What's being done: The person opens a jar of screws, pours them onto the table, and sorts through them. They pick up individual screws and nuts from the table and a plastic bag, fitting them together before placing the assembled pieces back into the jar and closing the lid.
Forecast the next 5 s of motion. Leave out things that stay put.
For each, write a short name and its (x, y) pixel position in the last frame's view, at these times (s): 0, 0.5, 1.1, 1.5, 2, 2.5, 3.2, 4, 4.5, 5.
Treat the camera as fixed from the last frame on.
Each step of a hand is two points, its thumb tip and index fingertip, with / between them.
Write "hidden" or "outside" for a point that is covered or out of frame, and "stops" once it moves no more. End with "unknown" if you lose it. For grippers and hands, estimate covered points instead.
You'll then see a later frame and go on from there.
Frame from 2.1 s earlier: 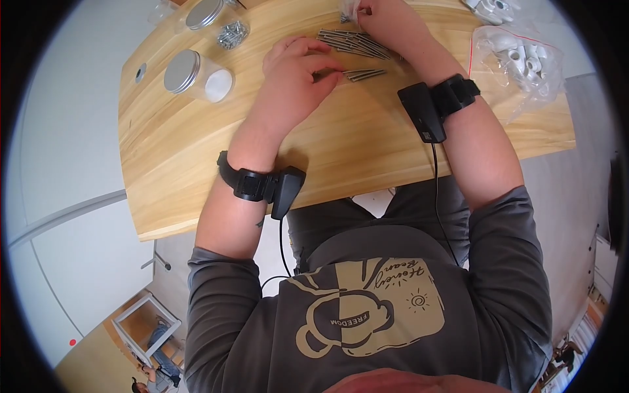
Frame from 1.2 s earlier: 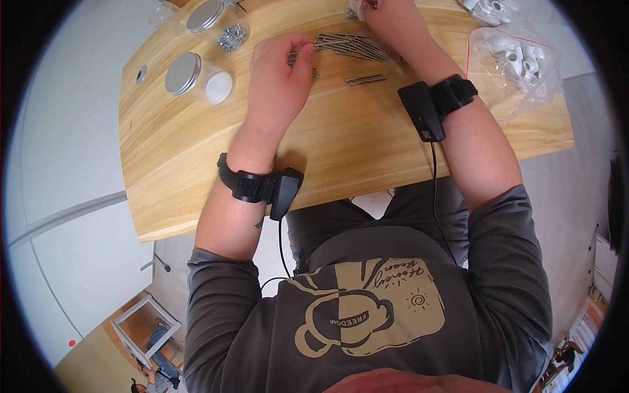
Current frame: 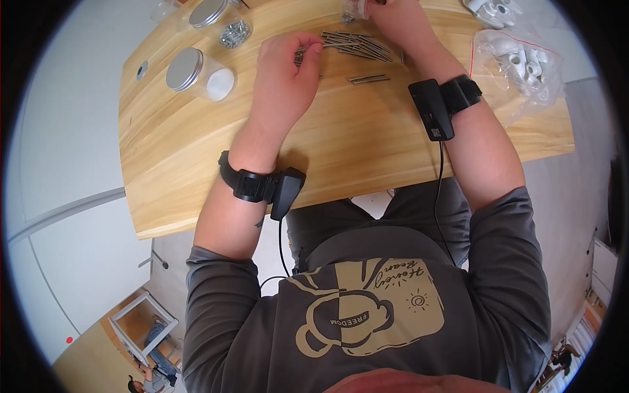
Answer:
long metal screw: (331, 45) (331, 47) (332, 47) (332, 48) (333, 48) (326, 40) (320, 30) (317, 31) stops
left hand: (317, 49)/(317, 43) (318, 49)/(316, 42) (319, 49)/(316, 42) (319, 49)/(316, 43) (319, 50)/(319, 43) (312, 45)/(310, 40) (305, 47)/(304, 44) (300, 44)/(299, 40) stops
right hand: (364, 4)/(361, 10) (361, 2)/(358, 4) (345, 8)/(349, 3) (354, 2)/(355, 0) (353, 14)/(367, 16) (360, 17)/(368, 18) (349, 7)/(368, 14) (355, 16)/(368, 22) (349, 4)/(360, 5) (352, 7)/(365, 12)

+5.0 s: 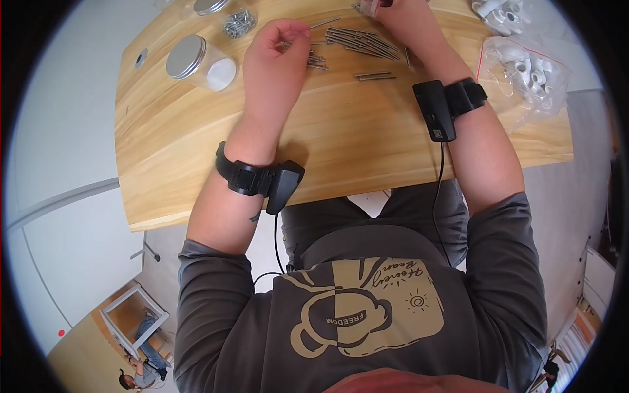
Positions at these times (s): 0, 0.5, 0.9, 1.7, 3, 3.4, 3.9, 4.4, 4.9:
small clear plastic bag of nuts: (367, 7) (369, 8) (379, 9) (389, 6) (363, 13) (330, 17) stops
right hand: (362, 3)/(375, 9) (371, 2)/(379, 9) (371, 7)/(385, 15) (374, 2)/(378, 6) (367, 6)/(367, 8) (365, 2)/(371, 4) outside (343, 14)/(335, 9) (343, 15)/(336, 9)

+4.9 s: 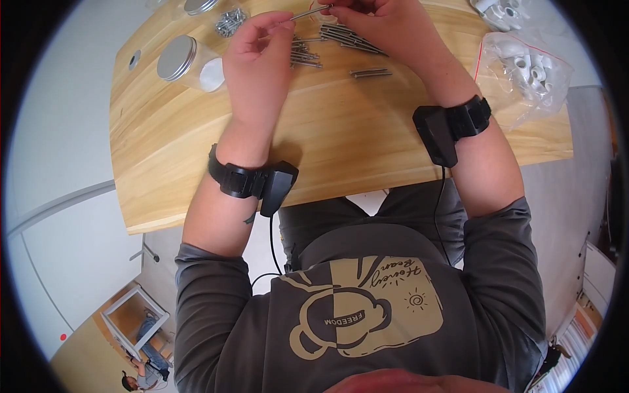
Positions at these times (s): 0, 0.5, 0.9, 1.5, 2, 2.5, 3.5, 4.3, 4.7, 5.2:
small clear plastic bag of nuts: (322, 16) (322, 16) (322, 16) (322, 16) (322, 16) (322, 16) (322, 16) outside (355, 5) (357, 5)
long metal screw: (310, 13) (313, 18) (314, 20) (312, 19) (318, 19) (303, 11) (301, 21) (303, 40) hidden hidden
small metal nut: (329, 7) (327, 11) (328, 15) (325, 14) (333, 13) (316, 3) (320, 15) (321, 40) hidden hidden
left hand: (289, 25)/(291, 16) (298, 32)/(302, 21) (300, 31)/(302, 21) (297, 26)/(303, 22) (298, 27)/(304, 23) (287, 22)/(292, 18) (292, 28)/(296, 24) (290, 42)/(292, 35) (330, 57)/(336, 43) (345, 80)/(349, 67)
right hand: (336, 11)/(329, 5) (338, 15)/(333, 7) (336, 19)/(333, 11) (329, 9)/(343, 29) (330, 1)/(341, 25) outside/(319, 4) (347, 6)/outside outside (374, 7)/(373, 9) (377, 9)/(377, 13)

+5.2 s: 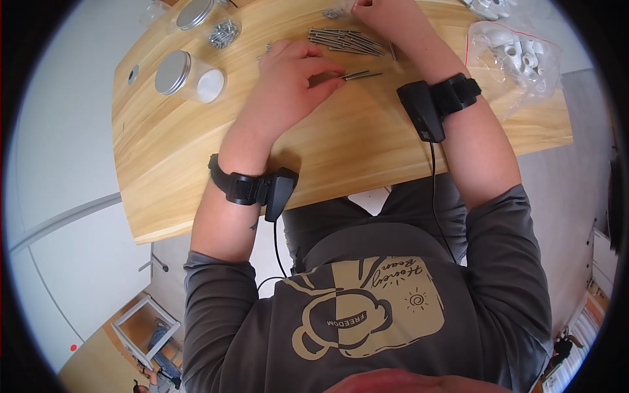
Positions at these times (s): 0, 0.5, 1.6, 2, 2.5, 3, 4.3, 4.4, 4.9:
long metal screw: (354, 75) (346, 74) (358, 79) (320, 33) (304, 19) (310, 19) (299, 18) (299, 18) (289, 23)
small metal nut: hidden hidden hidden outside (318, 5) (316, 10) (305, 10) (306, 9) (298, 15)
left hand: (335, 83)/(337, 70) (327, 75)/(326, 67) (337, 84)/(339, 80) (302, 47)/(305, 43) (284, 38)/(288, 35) (291, 39)/(298, 32) (284, 37)/(294, 30) (283, 37)/(293, 30) (275, 37)/(278, 32)
right hand: (362, 10)/(363, 14) (357, 9)/(363, 14) outside outside (326, 5)/outside (322, 11)/(311, 6) (313, 28)/(311, 15) (310, 28)/(311, 16) outside

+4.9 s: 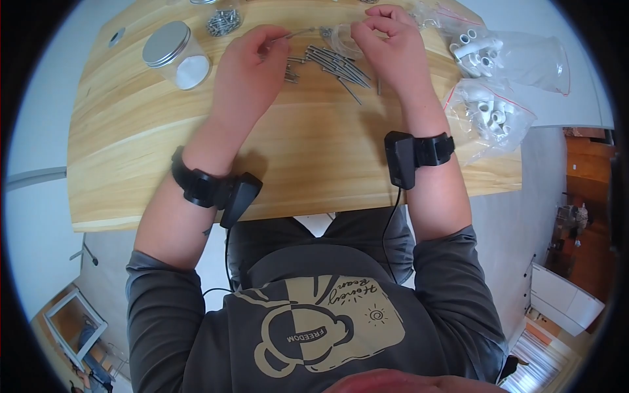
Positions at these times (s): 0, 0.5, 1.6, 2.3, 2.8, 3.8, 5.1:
small clear plastic bag of nuts: (341, 39) (347, 33) (348, 34) (353, 33) hidden hidden hidden
long metal screw: (300, 32) (286, 53) hidden hidden hidden hidden hidden
long metal screw: hidden hidden (336, 86) (333, 82) (349, 118) (312, 30) (315, 38)
small metal nut: (313, 28) (305, 55) hidden hidden hidden hidden hidden
left hand: (283, 42)/(286, 38) (275, 56)/(277, 49) (317, 91)/(329, 80) (311, 83)/(316, 75) (334, 115)/(344, 111) (289, 39)/(294, 31) (301, 53)/(304, 44)
right hand: (357, 25)/(361, 23) (362, 34)/(356, 30) (362, 35)/(362, 41) (369, 28)/(366, 32) (368, 32)/(368, 37) (347, 31)/(343, 23) (335, 36)/(331, 30)

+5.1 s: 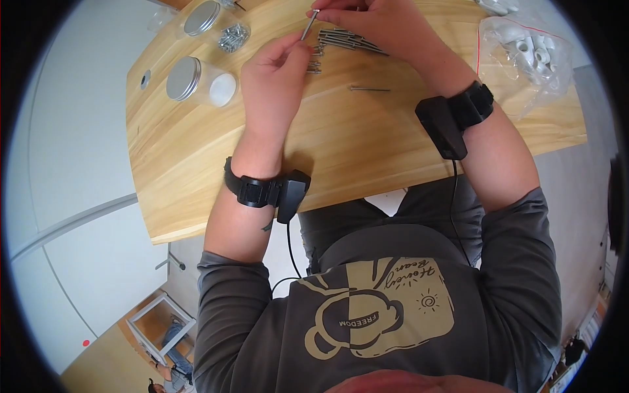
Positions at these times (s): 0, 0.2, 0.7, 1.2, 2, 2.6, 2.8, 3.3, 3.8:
long metal screw: (310, 26) (309, 25) (308, 26) (317, 30) (303, 26) (290, 44) (296, 48) (303, 49) hidden
small metal nut: (316, 12) (317, 11) (315, 13) (327, 18) (311, 12) (306, 39) (320, 45) (320, 46) hidden
left hand: (303, 44)/(305, 34) (301, 42)/(307, 33) (299, 42)/(309, 32) (305, 45)/(316, 36) (294, 41)/(304, 32) (282, 50)/(285, 49) (283, 52)/(286, 50) (288, 54)/(289, 51) (345, 91)/(344, 75)
right hand: (325, 17)/(321, 12) (326, 16)/(322, 14) (323, 17)/(322, 15) (320, 10)/(342, 30) outside/(334, 23) outside/(378, 3) outside/(372, 1) outside/(382, 8) (370, 1)/(377, 4)

